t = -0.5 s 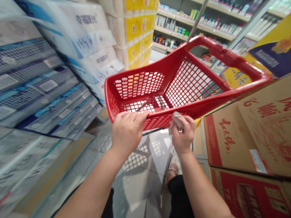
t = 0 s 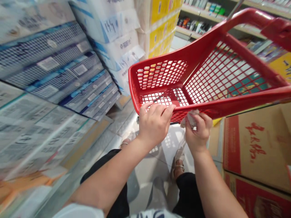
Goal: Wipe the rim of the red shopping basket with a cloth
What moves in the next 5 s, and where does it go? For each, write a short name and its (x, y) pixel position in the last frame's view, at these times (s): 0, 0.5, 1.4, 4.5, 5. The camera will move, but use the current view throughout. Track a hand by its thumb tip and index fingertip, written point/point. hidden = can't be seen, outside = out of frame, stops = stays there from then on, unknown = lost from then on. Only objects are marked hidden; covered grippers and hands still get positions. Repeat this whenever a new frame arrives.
crumpled grey-white cloth: (191, 119) (190, 119) (183, 118) hidden hidden
left hand: (170, 115)/(174, 106) (171, 117)/(176, 105) (165, 113)/(169, 100) unknown
right hand: (192, 119)/(195, 114) (186, 121)/(185, 118) (183, 121)/(183, 115) unknown

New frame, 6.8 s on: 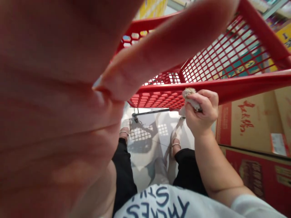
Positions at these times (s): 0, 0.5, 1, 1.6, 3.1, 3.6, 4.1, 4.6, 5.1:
red plastic shopping basket cart: (193, 70) (193, 70) (193, 70) (206, 53) (201, 53) (201, 53) (204, 49) stops
crumpled grey-white cloth: (191, 99) (186, 98) (175, 98) (174, 99) (184, 95) (180, 96) (190, 95) (191, 94) (177, 96)
right hand: (190, 101)/(189, 96) (187, 102)/(185, 97) (179, 106)/(174, 100) (175, 104)/(169, 100) (178, 102)/(176, 96) (179, 102)/(175, 99) (184, 102)/(181, 94) (188, 100)/(183, 92) (174, 103)/(167, 98)

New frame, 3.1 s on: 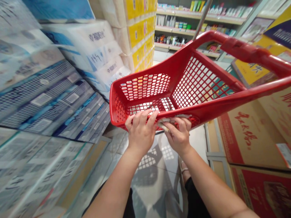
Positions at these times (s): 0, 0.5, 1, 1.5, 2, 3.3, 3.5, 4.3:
left hand: (157, 123)/(157, 112) (154, 123)/(158, 112) (150, 123)/(156, 112) (147, 119)/(154, 110) (149, 120)/(157, 110) (148, 122)/(155, 108) stops
right hand: (167, 128)/(164, 124) (168, 129)/(162, 127) (171, 128)/(165, 124) (175, 126)/(168, 121) (165, 129)/(158, 126) (167, 127)/(160, 124) (167, 127)/(160, 124) (167, 130)/(159, 125)

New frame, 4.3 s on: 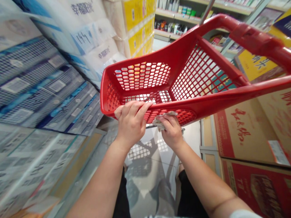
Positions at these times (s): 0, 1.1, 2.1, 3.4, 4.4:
crumpled grey-white cloth: (163, 119) (165, 124) (165, 124) (171, 120) (183, 112)
left hand: (142, 117)/(151, 103) (141, 118)/(150, 104) (147, 113)/(150, 100) (149, 112)/(153, 98) (147, 115)/(156, 101)
right hand: (164, 125)/(155, 119) (170, 125)/(164, 118) (169, 127)/(162, 120) (168, 124)/(164, 119) (182, 116)/(186, 108)

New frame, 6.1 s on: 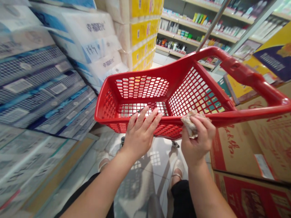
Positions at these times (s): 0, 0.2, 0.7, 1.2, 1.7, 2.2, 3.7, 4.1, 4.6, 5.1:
crumpled grey-white cloth: (191, 122) (193, 123) (182, 123) (188, 123) (183, 123) (182, 123) (180, 126) (181, 127) (181, 123) (170, 127)
left hand: (153, 129)/(162, 115) (155, 129)/(160, 113) (156, 128)/(161, 113) (157, 129)/(160, 113) (157, 128)/(160, 113) (156, 128)/(160, 113) (155, 127)/(159, 111) (154, 126)/(159, 111) (146, 119)/(152, 104) (144, 120)/(149, 105)
right hand: (187, 125)/(193, 117) (184, 125)/(188, 120) (181, 125)/(182, 121) (182, 127)/(186, 120) (180, 126)/(183, 119) (183, 125)/(186, 119) (180, 128)/(177, 121) (181, 127)/(180, 121) (179, 125)/(178, 118) (172, 129)/(169, 121)

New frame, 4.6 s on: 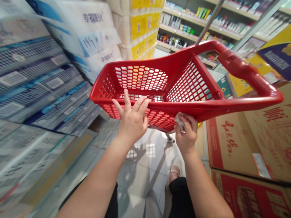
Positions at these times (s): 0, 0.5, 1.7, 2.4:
crumpled grey-white cloth: (181, 121) (169, 125) (163, 128) (169, 131)
left hand: (145, 116)/(151, 101) (143, 117)/(148, 102) (149, 123)/(154, 105) unknown
right hand: (178, 124)/(177, 116) (171, 127)/(168, 119) (164, 130)/(160, 123) (169, 132)/(167, 128)

